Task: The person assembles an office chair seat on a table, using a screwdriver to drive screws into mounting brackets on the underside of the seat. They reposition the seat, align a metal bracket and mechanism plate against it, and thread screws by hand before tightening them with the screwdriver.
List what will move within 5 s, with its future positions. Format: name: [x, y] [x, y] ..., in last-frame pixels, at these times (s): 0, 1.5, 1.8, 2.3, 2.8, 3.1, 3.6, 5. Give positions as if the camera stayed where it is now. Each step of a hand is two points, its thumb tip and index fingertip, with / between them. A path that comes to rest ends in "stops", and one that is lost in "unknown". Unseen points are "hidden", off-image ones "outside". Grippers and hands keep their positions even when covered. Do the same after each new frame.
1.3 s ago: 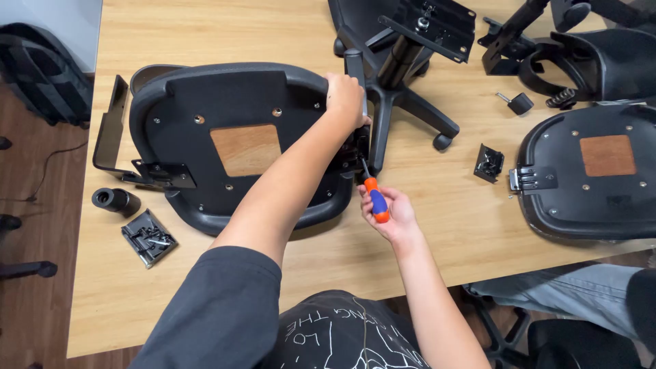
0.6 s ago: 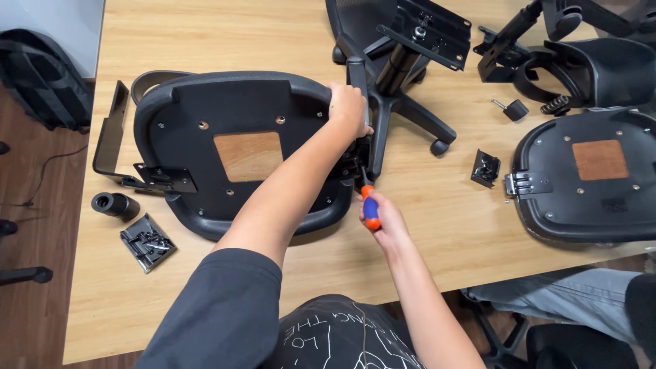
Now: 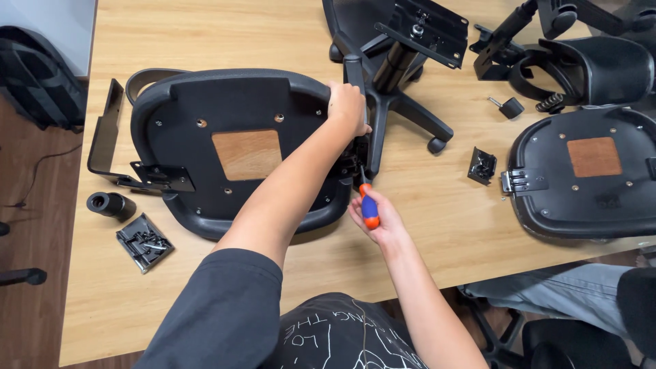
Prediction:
right hand: [368, 186]/[362, 192] [363, 188]/[361, 192] [372, 190]/[353, 188] [377, 194]/[360, 190] [379, 193]/[362, 193] [364, 197]/[359, 197] stops

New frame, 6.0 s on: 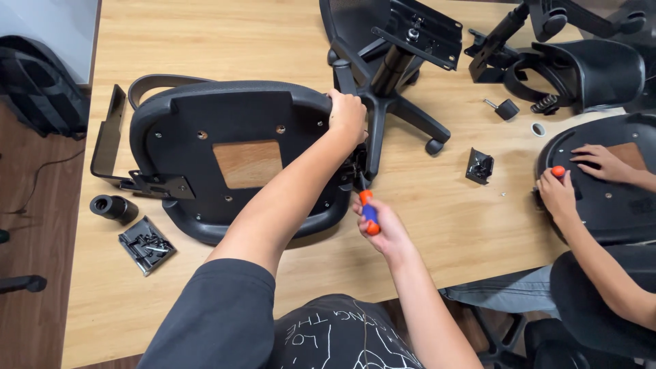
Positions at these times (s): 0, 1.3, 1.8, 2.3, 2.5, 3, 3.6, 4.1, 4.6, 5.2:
orange and blue screwdriver: [368, 206] [376, 204] [370, 211] [369, 212] [369, 214] [366, 213] [368, 215] [368, 216] [368, 221] [362, 235]
left hand: [362, 135]/[350, 116] [364, 128]/[350, 116] [359, 125]/[354, 117] [360, 130]/[356, 123] [360, 127]/[353, 123] [368, 124]/[351, 125] [372, 125]/[351, 125] [371, 127]/[351, 126] [369, 126]/[350, 126] [367, 133]/[347, 130]
right hand: [368, 198]/[358, 200] [374, 203]/[372, 196] [367, 205]/[367, 199] [366, 205]/[365, 203] [365, 205]/[364, 205] [365, 205]/[362, 202] [368, 209]/[364, 206] [368, 209]/[364, 199] [358, 182]/[352, 173] [351, 186]/[347, 191]

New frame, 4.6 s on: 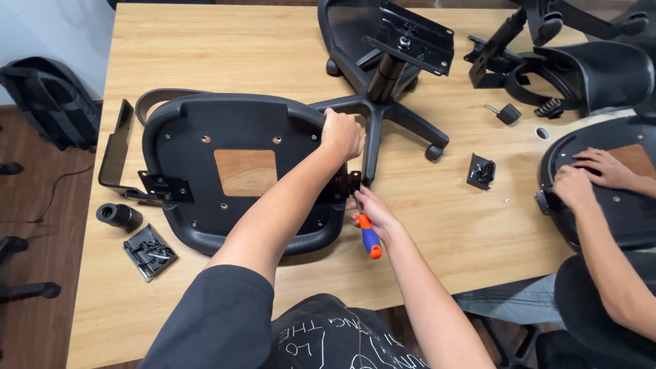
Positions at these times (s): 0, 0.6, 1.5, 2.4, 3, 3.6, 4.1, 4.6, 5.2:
orange and blue screwdriver: [367, 231] [362, 245] [364, 235] [358, 215] [324, 214] [235, 263] [217, 271] [199, 267] [156, 288]
black chair seat with wood patch: [246, 172] [245, 168] [251, 165] [255, 160] [257, 153] stops
small black screw: hidden hidden [344, 190] [342, 165] [295, 172] [126, 270] hidden hidden hidden
left hand: [365, 137]/[346, 136] [363, 143]/[343, 141] [361, 139]/[341, 138] [351, 136]/[341, 139] [290, 174]/[290, 168] [128, 267]/[121, 268] [156, 262]/[155, 263] [190, 261]/[191, 252] [142, 275]/[133, 280]
right hand: [356, 192]/[350, 183] [351, 195]/[346, 201] [346, 187]/[341, 190] [346, 165]/[337, 170] [296, 170]/[300, 185] [181, 224]/[181, 240] [175, 222]/[172, 238] [186, 208]/[176, 217] [186, 230]/[181, 231]

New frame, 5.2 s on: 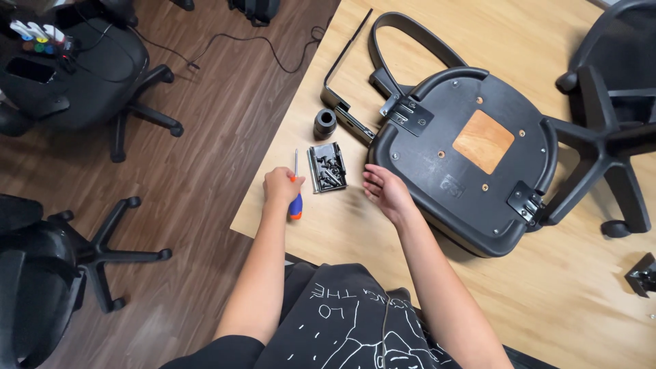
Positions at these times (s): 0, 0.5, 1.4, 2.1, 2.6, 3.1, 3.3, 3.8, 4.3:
orange and blue screwdriver: [295, 193] [297, 191] hidden [289, 171] stops
black chair seat with wood patch: [483, 141] [483, 141] [464, 137] [456, 187] [439, 213] [437, 212] [438, 208] [445, 194] [445, 194]
left hand: [304, 178]/[292, 177] [308, 166]/[295, 165] [388, 84]/[369, 88] [383, 128]/[366, 145] [378, 152]/[356, 172] [386, 149]/[360, 155] [405, 135]/[381, 141] [435, 116]/[412, 128] [424, 123]/[414, 114]
right hand: [375, 169]/[367, 166] [444, 172]/[435, 168] [520, 198]/[517, 206] [530, 235]/[518, 233] [501, 261]/[491, 263] [503, 254]/[494, 261] [508, 235]/[501, 242] [486, 165]/[491, 170] [480, 167]/[479, 169]

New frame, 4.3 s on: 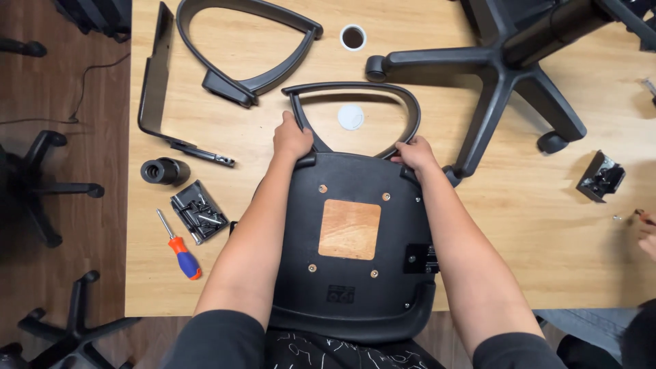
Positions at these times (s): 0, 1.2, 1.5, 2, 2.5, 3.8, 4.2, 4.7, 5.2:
black chair seat with wood patch: [350, 231] [350, 231] [350, 231] [350, 231] [350, 231] [350, 231] [350, 231] [350, 231] [349, 203]
black loop armrest: [354, 121] [278, 38] [271, 14] [265, 12] [258, 7] outside outside stops
black loop armrest: [246, 46] [261, 17] [264, 22] stops
left hand: [306, 131]/[292, 122] [248, 83]/[233, 71] [254, 101]/[249, 91] [275, 95]/[261, 82] [280, 91]/[255, 77] [276, 59]/[247, 32] [271, 79]/[257, 52] [315, 187]/[309, 152] [332, 277]/[335, 199]
right hand: [398, 142]/[399, 143] [318, 72]/[318, 85] [304, 48]/[307, 61] [296, 53]/[300, 60] [296, 52]/[297, 53] [291, 40]/[293, 35] [289, 56]/[295, 38] [321, 158]/[325, 138] [341, 255]/[358, 187]

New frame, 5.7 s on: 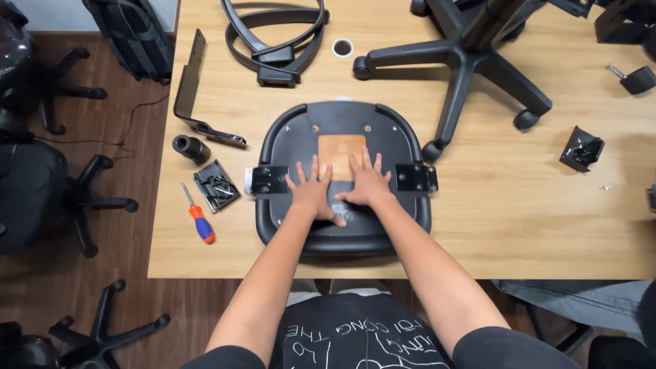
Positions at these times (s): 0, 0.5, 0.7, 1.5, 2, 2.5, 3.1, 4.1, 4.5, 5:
orange and blue screwdriver: [199, 217] [199, 217] [199, 217] [220, 216] [198, 193] [247, 142] [254, 158] [250, 160] [244, 158] [258, 150]
black chair seat with wood patch: [341, 160] [336, 143] [325, 153] stops
left hand: [340, 229]/[330, 163] [321, 197]/[295, 165] [280, 181]/[273, 170] [226, 205]/[212, 209] [207, 181]/[210, 188] [260, 155]/[272, 162] [273, 183]/[272, 165] [282, 173]/[284, 168] [282, 172]/[282, 163] [270, 162]/[273, 146]
right hand: [337, 202]/[350, 152] [324, 181]/[333, 149] [303, 181]/[306, 162] [223, 200]/[230, 197] [202, 212]/[200, 179] [266, 130]/[267, 113] [258, 157]/[252, 140] [253, 163]/[251, 148] [244, 159]/[249, 141] [253, 153]/[254, 139]

